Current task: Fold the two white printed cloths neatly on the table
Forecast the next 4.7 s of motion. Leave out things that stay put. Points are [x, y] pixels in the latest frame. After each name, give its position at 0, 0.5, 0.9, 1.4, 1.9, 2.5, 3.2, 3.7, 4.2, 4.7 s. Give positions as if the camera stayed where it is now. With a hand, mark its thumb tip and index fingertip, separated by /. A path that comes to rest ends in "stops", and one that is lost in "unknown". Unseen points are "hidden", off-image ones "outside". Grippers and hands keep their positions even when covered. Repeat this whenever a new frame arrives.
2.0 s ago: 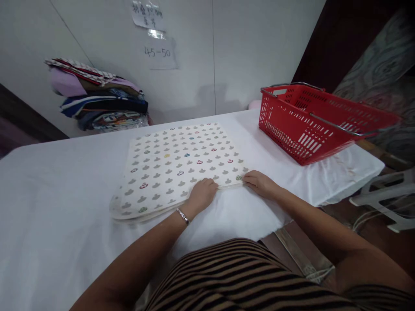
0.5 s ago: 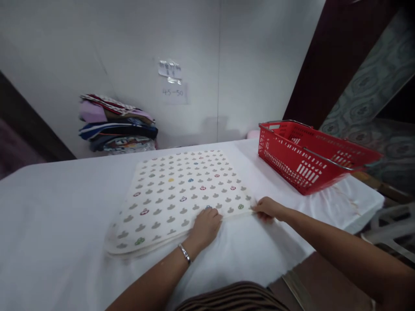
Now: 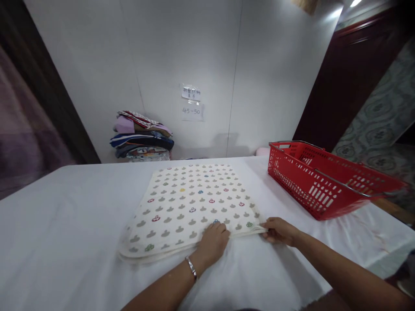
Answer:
white printed cloth: [193, 200] [200, 201] [199, 201] [199, 203] [198, 202] [199, 203] [199, 205] [197, 204] [196, 208] [195, 208]
left hand: [226, 237]/[227, 240] [229, 241]/[230, 241] [204, 246]/[205, 242] [179, 249]/[182, 248] [183, 250]/[188, 251] [182, 250]/[183, 252] [190, 249]/[188, 253] [189, 251]/[189, 254] [177, 256]/[177, 257] [148, 262]/[152, 263]
right hand: [260, 223]/[266, 226] [266, 231]/[273, 231] [257, 233]/[255, 233] [211, 241]/[209, 243] [210, 241]/[209, 243] [215, 242]/[211, 245] [211, 244]/[208, 245] [205, 247]/[200, 246] [190, 254]/[186, 251] [173, 258]/[173, 256]

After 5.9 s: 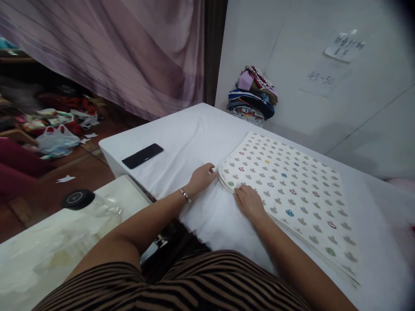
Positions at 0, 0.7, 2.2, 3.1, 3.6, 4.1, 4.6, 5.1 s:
left hand: [217, 174]/[214, 169] [219, 176]/[219, 174] [222, 183]/[221, 186] [222, 185]/[221, 186] [224, 184]/[221, 186] [225, 186]/[221, 187] [223, 188]/[221, 187] [220, 188]/[221, 186]
right hand: [236, 194]/[234, 193] [228, 184]/[228, 186] [224, 187]/[223, 190] [226, 185]/[225, 192] [225, 185]/[222, 186] [227, 185]/[224, 188] [228, 183]/[225, 187] [226, 188]/[223, 188]

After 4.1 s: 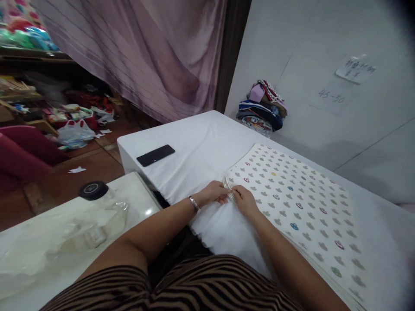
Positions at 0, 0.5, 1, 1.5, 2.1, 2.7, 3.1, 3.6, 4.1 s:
left hand: [232, 192]/[228, 193] [229, 194]/[228, 192] [227, 194]/[228, 191] [230, 187]/[228, 191] [224, 189]/[222, 194] [229, 189]/[232, 181] [233, 196]/[235, 199] [234, 197]/[232, 202] [234, 194]/[232, 196]
right hand: [234, 191]/[231, 193] [235, 189]/[232, 193] [232, 194]/[230, 193] [231, 195]/[226, 193] [255, 216]/[249, 209] [276, 230]/[268, 221] [248, 208]/[245, 206] stops

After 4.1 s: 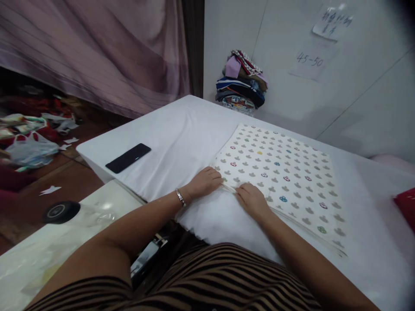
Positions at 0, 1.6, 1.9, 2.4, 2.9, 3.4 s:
left hand: [221, 183]/[220, 185] [211, 180]/[213, 181] [208, 178]/[214, 180] [232, 189]/[236, 179] [229, 186]/[242, 176] [232, 188]/[237, 175]
right hand: [236, 194]/[235, 192] [232, 194]/[227, 190] [231, 195]/[226, 193] [237, 199]/[232, 197] [334, 247]/[332, 233] [340, 232]/[340, 244]

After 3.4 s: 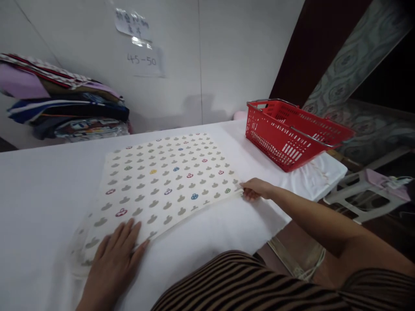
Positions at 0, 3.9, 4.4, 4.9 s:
white printed cloth: [168, 180] [176, 186] [184, 190] [182, 193]
left hand: [140, 246]/[140, 224] [92, 246]/[84, 243] [129, 257]/[118, 246] [113, 254]/[115, 248]

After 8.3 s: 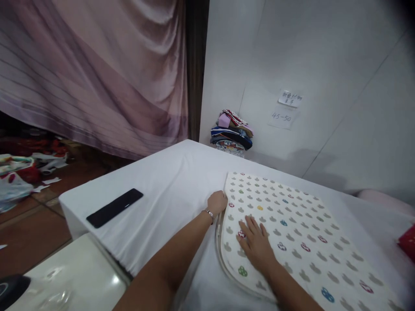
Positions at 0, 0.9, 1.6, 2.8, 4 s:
left hand: [225, 199]/[224, 200] [224, 187]/[223, 188] [227, 178]/[225, 179] [229, 169]/[227, 169] [228, 169]/[226, 173]
right hand: [239, 236]/[239, 223] [237, 239]/[237, 224] [237, 240]/[237, 224] [238, 240]/[236, 224] [212, 213]/[216, 199]

